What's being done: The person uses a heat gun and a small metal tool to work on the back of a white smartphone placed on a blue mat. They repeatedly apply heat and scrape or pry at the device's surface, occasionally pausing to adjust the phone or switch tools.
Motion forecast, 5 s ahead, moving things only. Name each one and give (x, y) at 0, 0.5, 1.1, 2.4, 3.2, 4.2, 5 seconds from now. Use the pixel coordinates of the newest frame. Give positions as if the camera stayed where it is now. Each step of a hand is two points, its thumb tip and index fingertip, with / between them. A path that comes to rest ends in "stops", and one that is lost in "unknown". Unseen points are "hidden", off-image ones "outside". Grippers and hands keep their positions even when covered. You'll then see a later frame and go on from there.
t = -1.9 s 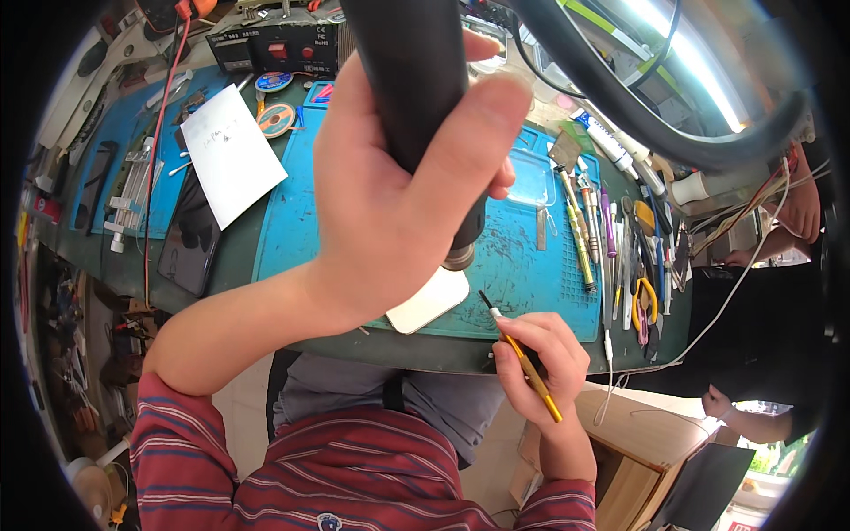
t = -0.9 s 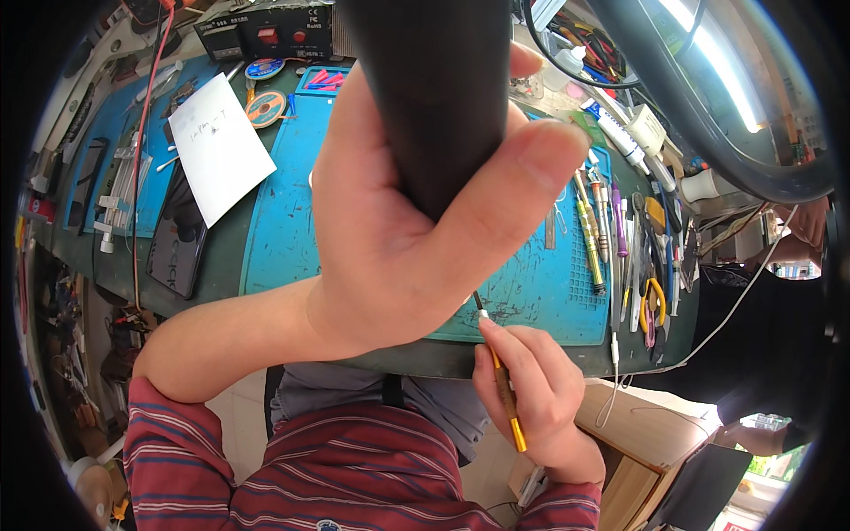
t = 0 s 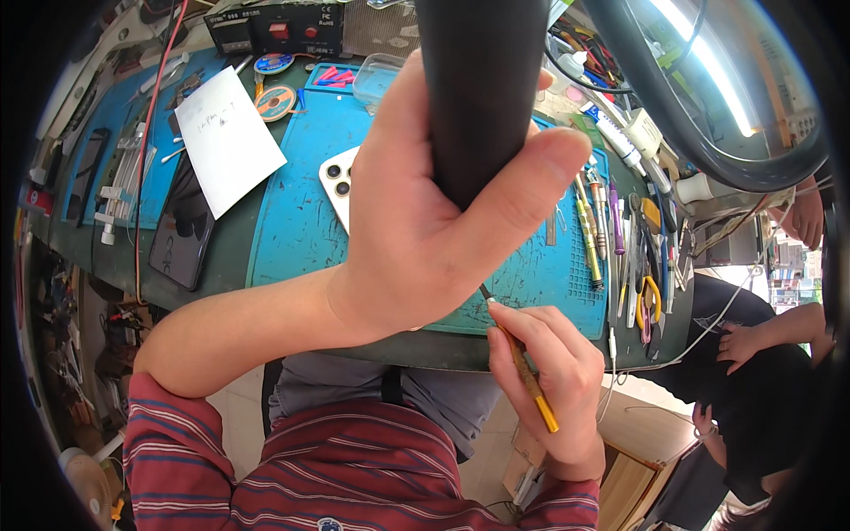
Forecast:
black heat gun: (478, 93) (418, 64) (387, 32) outside (448, 34) (420, 28) (432, 40)
white smartphone: (348, 192) (348, 192) (405, 255) (381, 230) (404, 263) stops
yellow-handled craft knife: (523, 365) (555, 280) hidden (579, 256) stops
small flat metal blade: (551, 227) (551, 227) hidden (368, 250) (508, 234) (480, 218) (482, 219)
left hand: (553, 149)/(532, 86) outside outside unknown
right hand: (496, 334)/(500, 308) (549, 282)/(564, 238) (478, 266)/(491, 209) (373, 259)/(394, 239) (516, 249)/(517, 231) (494, 234)/(492, 220) (493, 230)/(494, 216)

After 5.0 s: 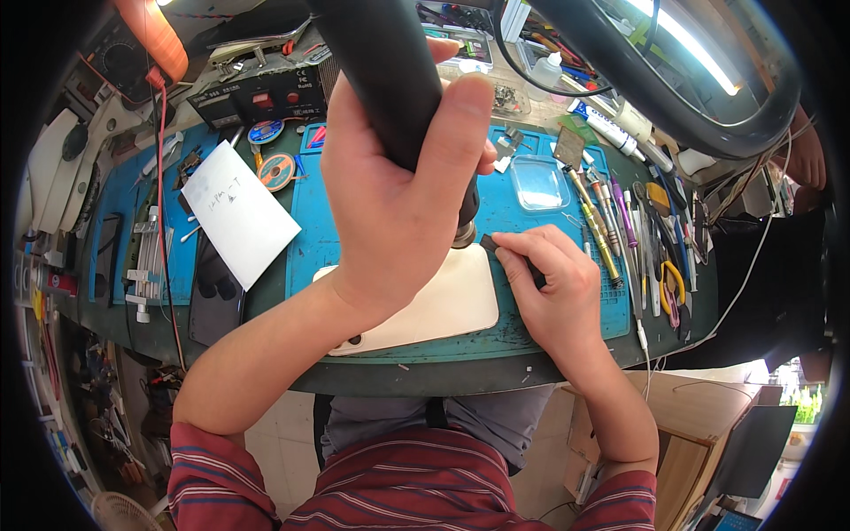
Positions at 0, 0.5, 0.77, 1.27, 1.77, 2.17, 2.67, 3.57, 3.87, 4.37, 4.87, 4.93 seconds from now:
black heat gun: (402, 100) (409, 105) (414, 109) (415, 107) (415, 107) (414, 106) (420, 109) (427, 110) (427, 116) (424, 114) (421, 106) (418, 106)
left hand: (466, 87)/(446, 52) (475, 98)/(452, 60) (481, 101)/(456, 63) (481, 102)/(453, 66) unknown

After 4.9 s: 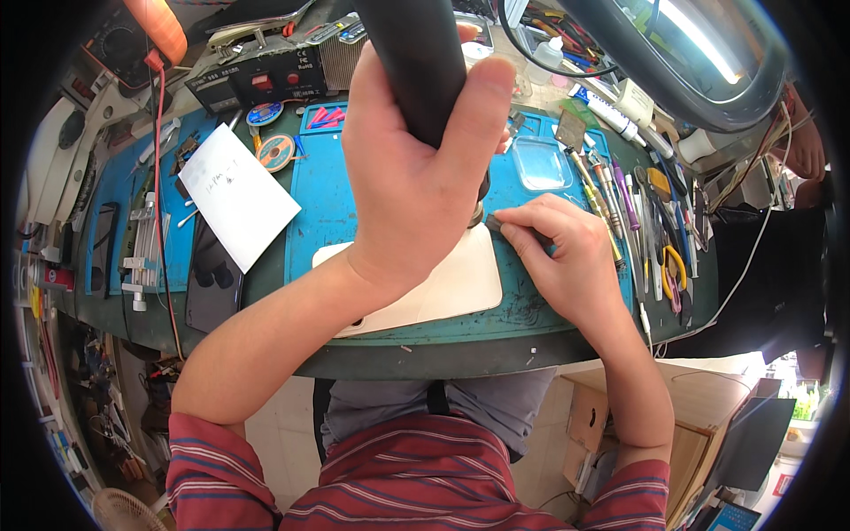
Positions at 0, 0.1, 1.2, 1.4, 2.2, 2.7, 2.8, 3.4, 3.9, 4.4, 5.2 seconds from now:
black heat gun: (425, 80) (422, 79) (422, 81) (420, 82) (417, 79) (413, 77) (415, 78) (388, 69) (378, 66) (408, 78) (322, 68)
small flat metal blade: (494, 223) (494, 223) (490, 220) (490, 220) (490, 221) (491, 222) (490, 222) (492, 222) (491, 222) (491, 221) (554, 239)
left hand: (489, 74)/(464, 39) (487, 71)/(462, 37) (489, 72)/(466, 38) (490, 72)/(463, 36) (494, 72)/(462, 37) (497, 71)/(460, 34) (497, 71)/(460, 34) (486, 58)/(443, 26) (464, 48)/(423, 22) (488, 65)/(448, 31) (362, 1)/outside
right hand: (510, 229)/(507, 220) (510, 228)/(506, 219) (507, 228)/(504, 218) (507, 228)/(503, 218) (506, 225)/(502, 217) (507, 227)/(502, 217) (509, 227)/(502, 217) (506, 226)/(502, 216) (508, 229)/(501, 219) (505, 223)/(499, 214) (556, 248)/(559, 240)

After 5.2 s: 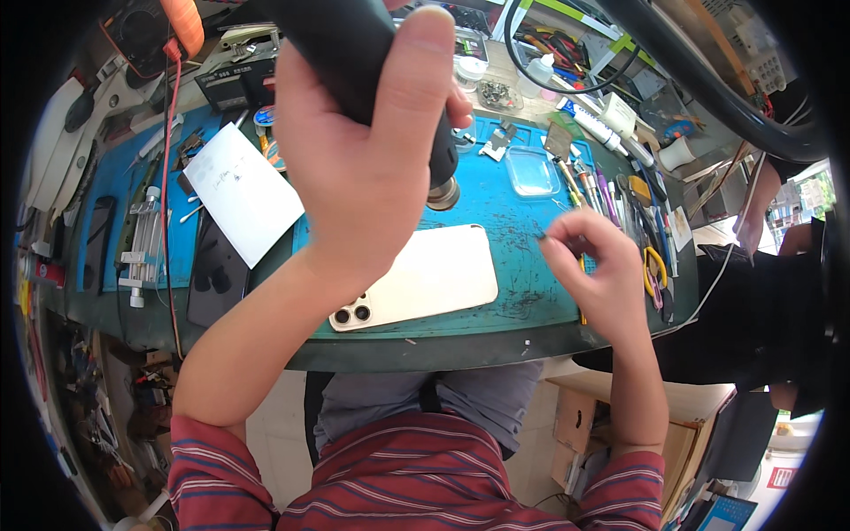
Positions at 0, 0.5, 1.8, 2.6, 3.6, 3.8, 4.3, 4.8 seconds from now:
black heat gun: (359, 73) (241, 156) (142, 288) (287, 36) hidden hidden hidden hidden
white smartphone: (412, 276) (412, 276) (452, 235) stops
yellow-handled craft knife: (582, 272) (582, 272) (582, 272) (604, 274) outside outside outside outside
left hand: (407, 19)/(392, 3) (117, 45)/outside unknown
right hand: (546, 247)/(549, 240) (562, 188)/(567, 184) (462, 267)/(493, 219) (594, 282)/(600, 263) unknown

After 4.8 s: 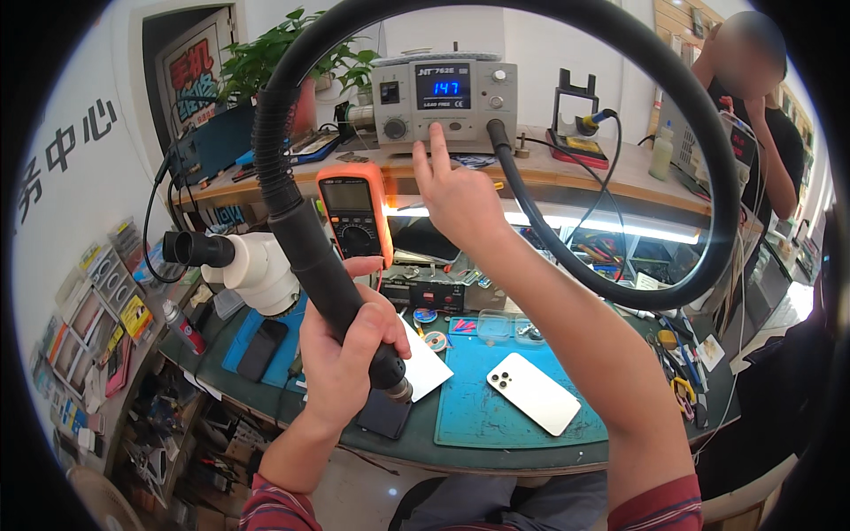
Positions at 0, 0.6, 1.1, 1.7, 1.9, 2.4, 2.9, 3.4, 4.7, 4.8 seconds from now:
black heat gun: (340, 303) (377, 324) (475, 339) (556, 327) (551, 329) stops
yellow-handled craft knife: (498, 185) (581, 380) (587, 413) (610, 398) (613, 397) (613, 393) (613, 390) (612, 391) (600, 398) (600, 399)
left hand: (371, 303)/(371, 260) (406, 308)/(406, 266) (497, 309)/(495, 273) (577, 309)/(569, 290) (573, 315)/(564, 294) (573, 324)/(563, 304) stops
right hand: (439, 187)/(424, 144) (546, 392)/(563, 350) (563, 418)/(585, 387) (615, 408)/(601, 395) stops

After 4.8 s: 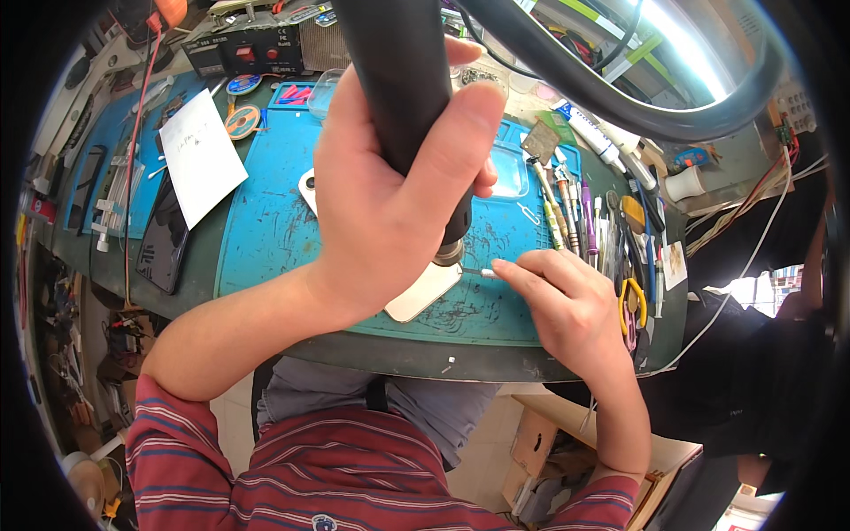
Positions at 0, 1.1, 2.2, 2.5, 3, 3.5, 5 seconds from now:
black heat gun: (412, 113) (344, 81) (396, 109) (402, 111) (404, 113) (404, 108) (402, 87)
yellow-handled craft knife: (511, 275) (565, 185) (534, 277) stops
left hand: (472, 92)/(464, 53) outside (453, 89)/(456, 54) (463, 95)/(460, 58) (465, 96)/(462, 59) (466, 95)/(460, 62) (455, 62)/(446, 32)
right hand: (530, 292)/(505, 265) (523, 177)/(529, 150) (528, 291)/(497, 269) (523, 287)/(496, 268) (522, 284)/(496, 266) (521, 285)/(495, 267) (529, 284)/(476, 254)

